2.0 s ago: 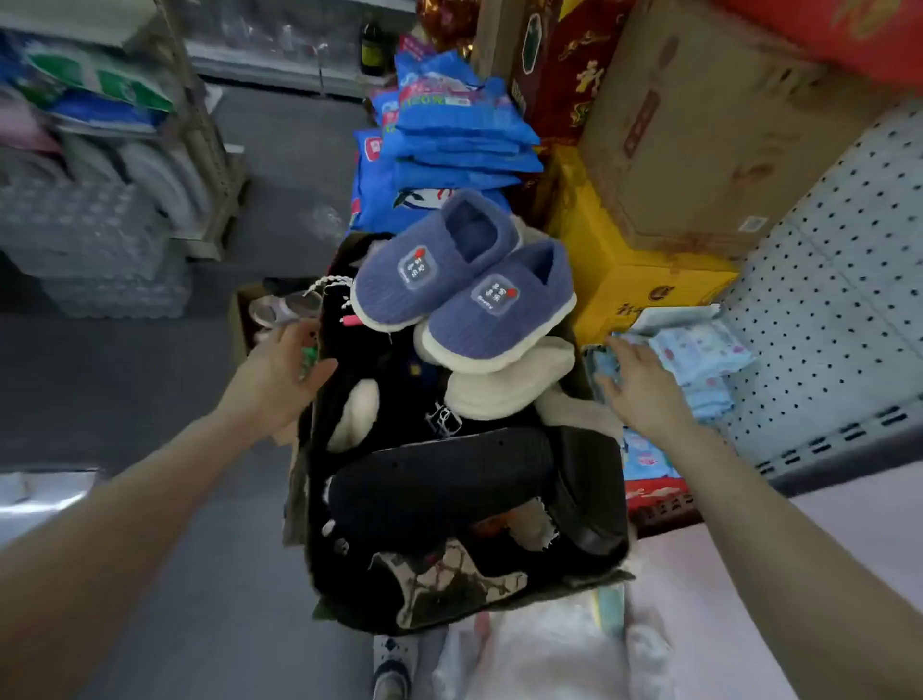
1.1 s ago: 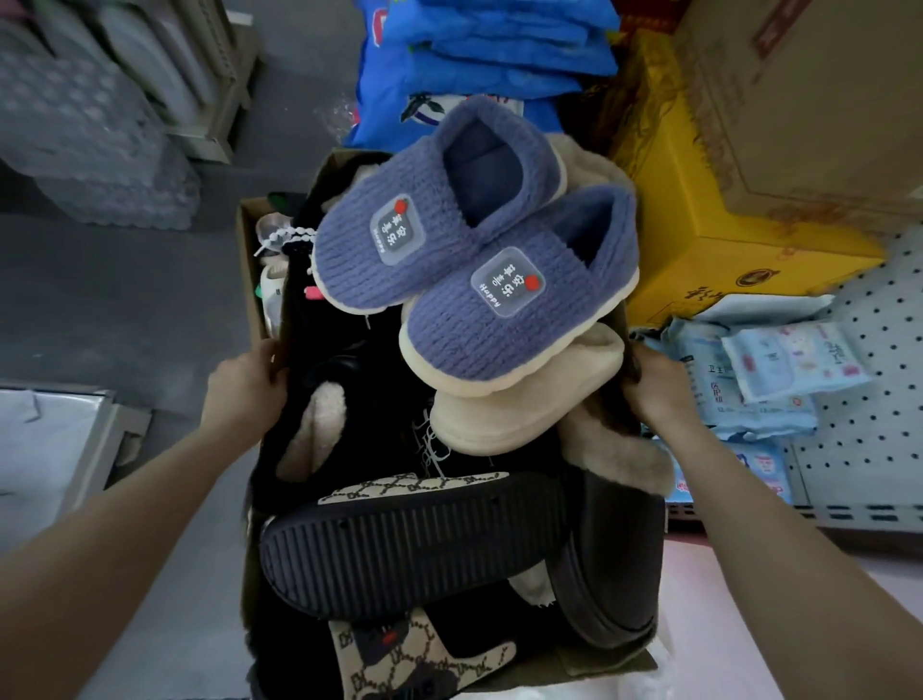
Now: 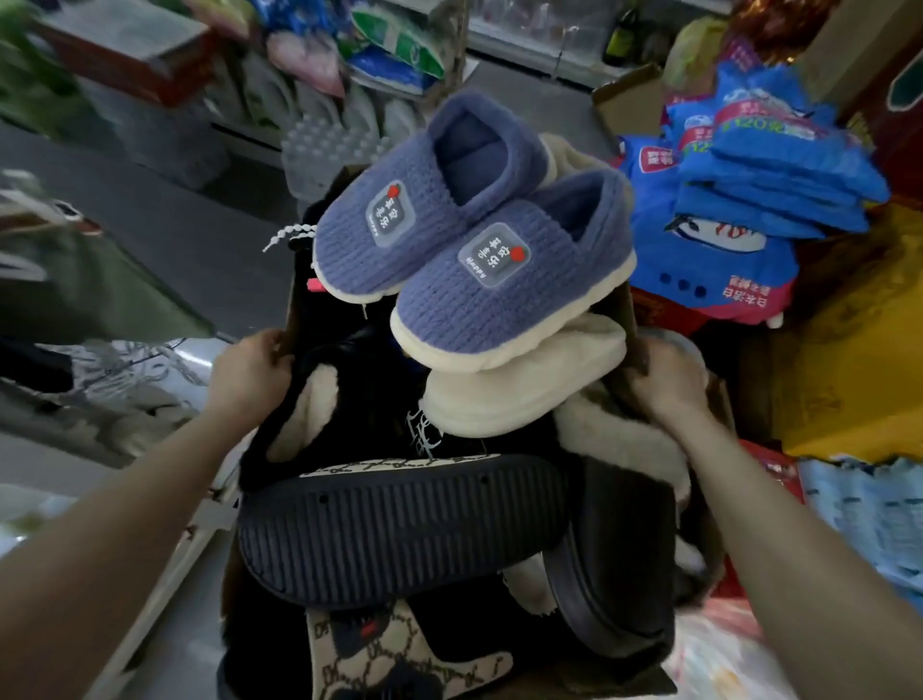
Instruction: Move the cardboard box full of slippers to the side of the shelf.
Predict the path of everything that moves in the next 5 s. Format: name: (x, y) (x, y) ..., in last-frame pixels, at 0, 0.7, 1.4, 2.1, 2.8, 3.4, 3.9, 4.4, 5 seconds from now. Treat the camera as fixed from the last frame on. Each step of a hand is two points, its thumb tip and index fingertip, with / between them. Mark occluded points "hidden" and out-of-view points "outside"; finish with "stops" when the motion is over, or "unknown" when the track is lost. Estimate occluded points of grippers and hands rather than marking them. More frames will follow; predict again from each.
cardboard box of blue and black slippers: (454, 440) (419, 271) (366, 218) (275, 150) (147, 65) (24, 29) outside outside outside
left hand: (282, 356)/(285, 345) (303, 191)/(302, 186) (258, 141)/(258, 139) (136, 95)/(132, 95) outside outside outside outside outside
right hand: (625, 359)/(619, 357) (547, 210)/(547, 198) (469, 153)/(471, 143) (336, 57)/(333, 53) outside outside outside outside outside

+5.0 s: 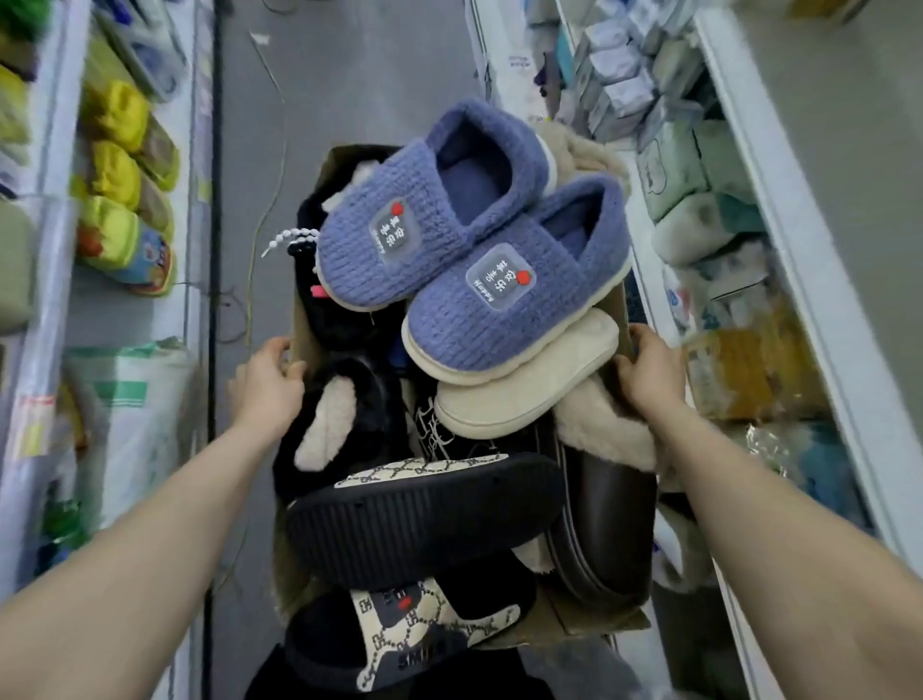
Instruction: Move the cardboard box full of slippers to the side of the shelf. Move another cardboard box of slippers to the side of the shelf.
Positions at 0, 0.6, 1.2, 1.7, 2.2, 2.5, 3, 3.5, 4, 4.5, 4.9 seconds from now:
cardboard box of blue and black slippers: (464, 404) (525, 381) (513, 377) (514, 370) (499, 356) (499, 356) (499, 356) hidden hidden hidden hidden
left hand: (299, 366)/(290, 347) (411, 333)/(403, 320) (418, 341)/(409, 331) (422, 346)/(413, 336) (518, 344)/(523, 328) (706, 606)/(743, 568) unknown
right hand: (621, 359)/(627, 334) (651, 321)/(652, 301) (633, 330)/(637, 317) (643, 336)/(645, 314) (697, 421)/(706, 381) outside unknown

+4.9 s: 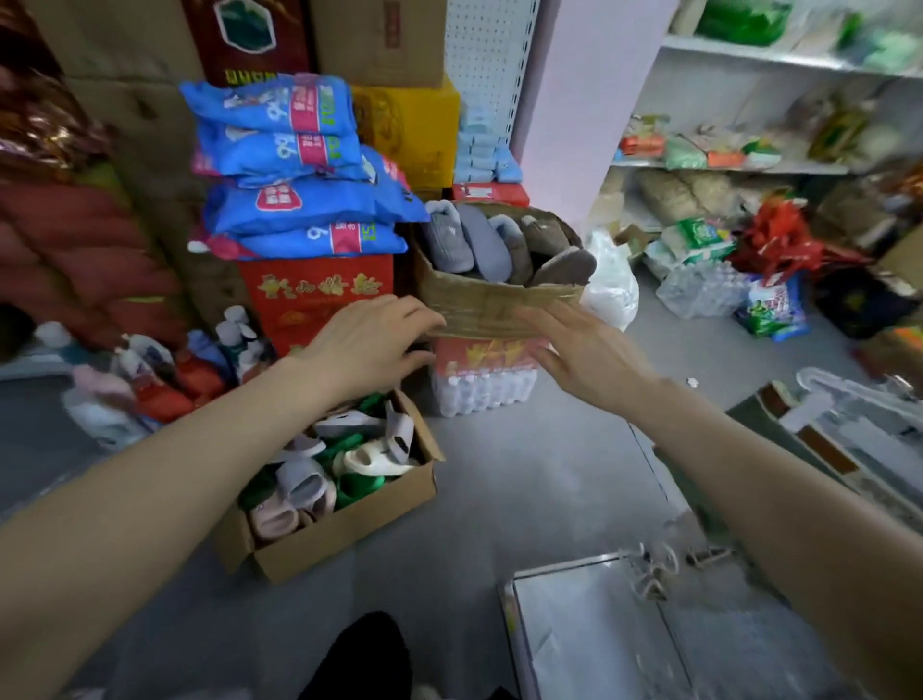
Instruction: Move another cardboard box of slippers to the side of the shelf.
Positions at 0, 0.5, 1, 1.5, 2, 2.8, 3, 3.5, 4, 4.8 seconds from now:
cardboard box of gray and brown slippers: (498, 274) (498, 274) (498, 274) (498, 274) (501, 267) (498, 276) (503, 283) (507, 292) (540, 318) (450, 395)
left hand: (434, 352)/(442, 318) (451, 220)/(454, 203) (457, 204)/(450, 195) (495, 247)/(481, 247) (521, 280)/(495, 276) (514, 291)/(490, 284) (519, 304)/(494, 297) (522, 319)/(520, 324) (577, 354)/(576, 359) (516, 466)/(506, 474)
right hand: (535, 343)/(527, 314) (505, 209)/(497, 190) (490, 186)/(476, 176) (511, 213)/(497, 205) (510, 200)/(496, 191) (480, 209)/(476, 213) (482, 212)/(472, 208) (500, 221)/(497, 224) (521, 239)/(521, 246) (402, 291)/(398, 300)

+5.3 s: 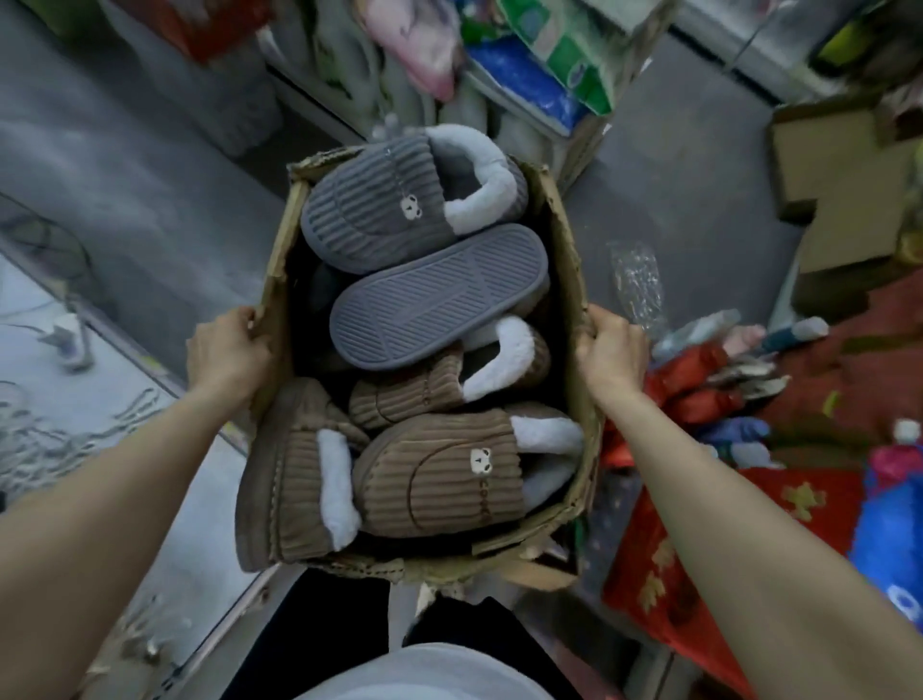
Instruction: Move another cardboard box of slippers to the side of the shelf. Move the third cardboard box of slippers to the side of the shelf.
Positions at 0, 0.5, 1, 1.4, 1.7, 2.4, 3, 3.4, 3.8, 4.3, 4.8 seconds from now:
cardboard box of gray and brown slippers: (425, 368) (292, 193) (156, 54) outside outside outside outside outside stops
left hand: (261, 339)/(262, 336) (39, 106)/(40, 107) outside outside outside outside outside outside outside outside (651, 150)/(674, 165)
right hand: (588, 331)/(579, 323) (399, 57)/(384, 49) outside outside outside outside outside outside outside outside (703, 259)/(727, 270)

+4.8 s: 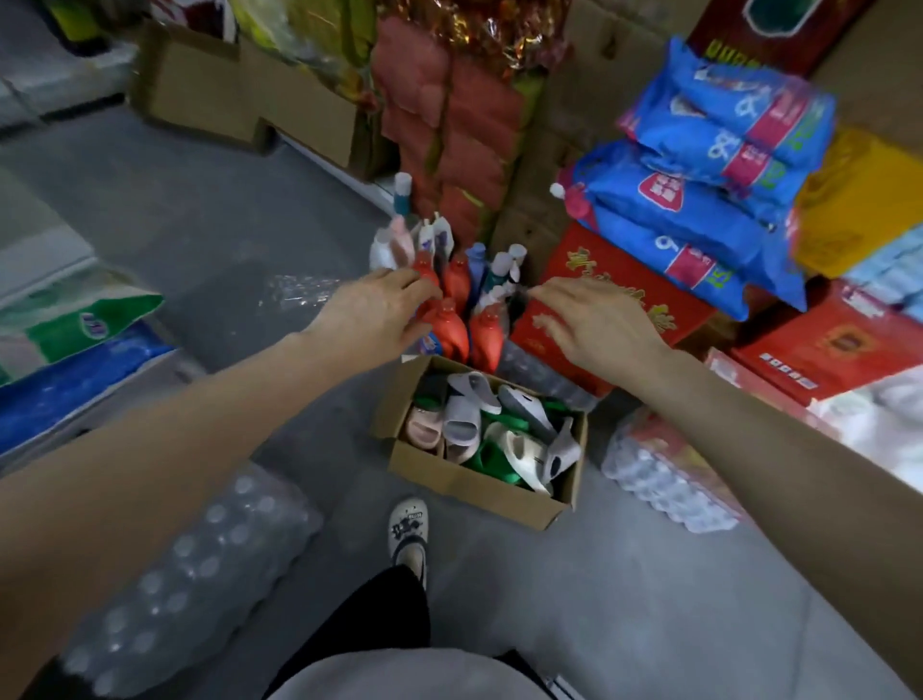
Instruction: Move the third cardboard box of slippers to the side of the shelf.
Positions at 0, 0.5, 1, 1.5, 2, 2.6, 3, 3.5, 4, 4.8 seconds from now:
cardboard box of rubber slides: (486, 437) (486, 437) (486, 437) (486, 437) (485, 435) (507, 440) (513, 432) (443, 497) (255, 586) (145, 554)
left hand: (429, 329)/(427, 305) (494, 271)/(500, 248) (519, 376)/(507, 363) (489, 462)/(468, 454) (473, 469)/(449, 472) (486, 482)/(470, 483) (493, 501)/(466, 501) (418, 637)/(372, 644) outside (148, 667)/(131, 699)
right hand: (546, 317)/(542, 297) (586, 262)/(575, 247) (558, 315)/(544, 311) (516, 370)/(506, 360) (497, 382)/(494, 381) (514, 378)/(520, 380) (512, 355)/(518, 358) (405, 394)/(412, 392) (130, 492)/(152, 482) outside/(10, 505)

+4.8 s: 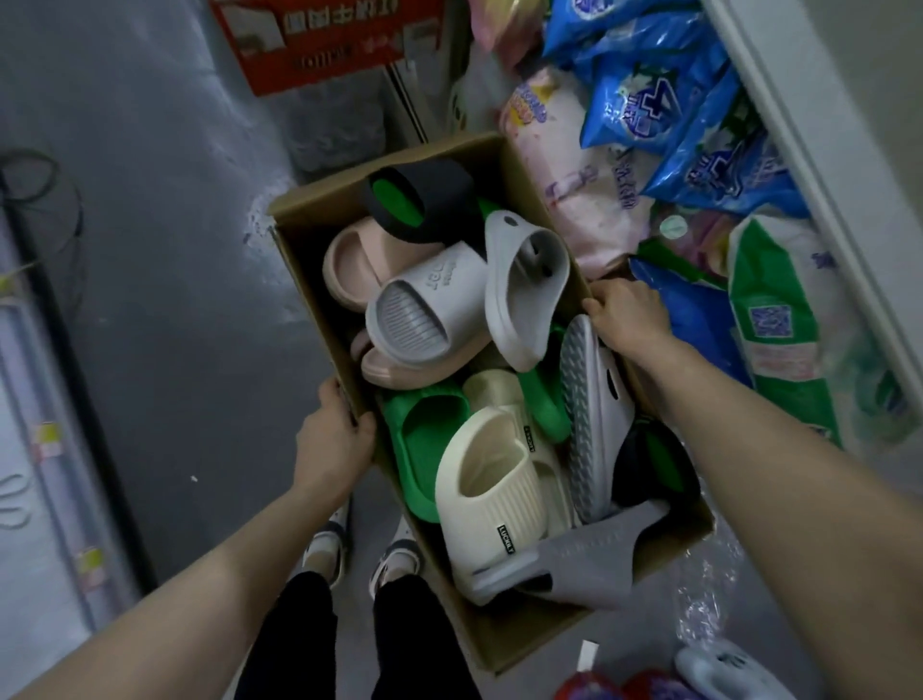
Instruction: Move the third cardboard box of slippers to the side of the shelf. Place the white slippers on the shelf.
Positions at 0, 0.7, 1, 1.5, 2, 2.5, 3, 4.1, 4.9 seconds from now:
cardboard box of rubber slides: (483, 397) (480, 402) (464, 376) stops
white rubber slipper: (524, 287) (524, 287) (505, 299) (474, 322) (520, 361) (520, 361) (508, 342) (455, 287) (529, 259)
white rubber slipper: (596, 416) (596, 416) (596, 416) (582, 393) (586, 399) (591, 253) (477, 152) (422, 195) (471, 154)
left hand: (364, 415)/(345, 391) (365, 355)/(363, 338) (538, 293)/(529, 244) (439, 303)/(485, 249) (577, 320)/(565, 307) (554, 210)/(563, 193) (407, 159)/(413, 117) (361, 169)/(398, 151) (392, 148)/(457, 113)
right hand: (587, 301)/(588, 309) (665, 351)/(640, 330) (655, 404)/(654, 390) (598, 376)/(642, 381) (604, 406)/(622, 394) (638, 318)/(652, 287) (535, 327)/(546, 342) (471, 275)/(502, 323) (482, 301)/(613, 312)

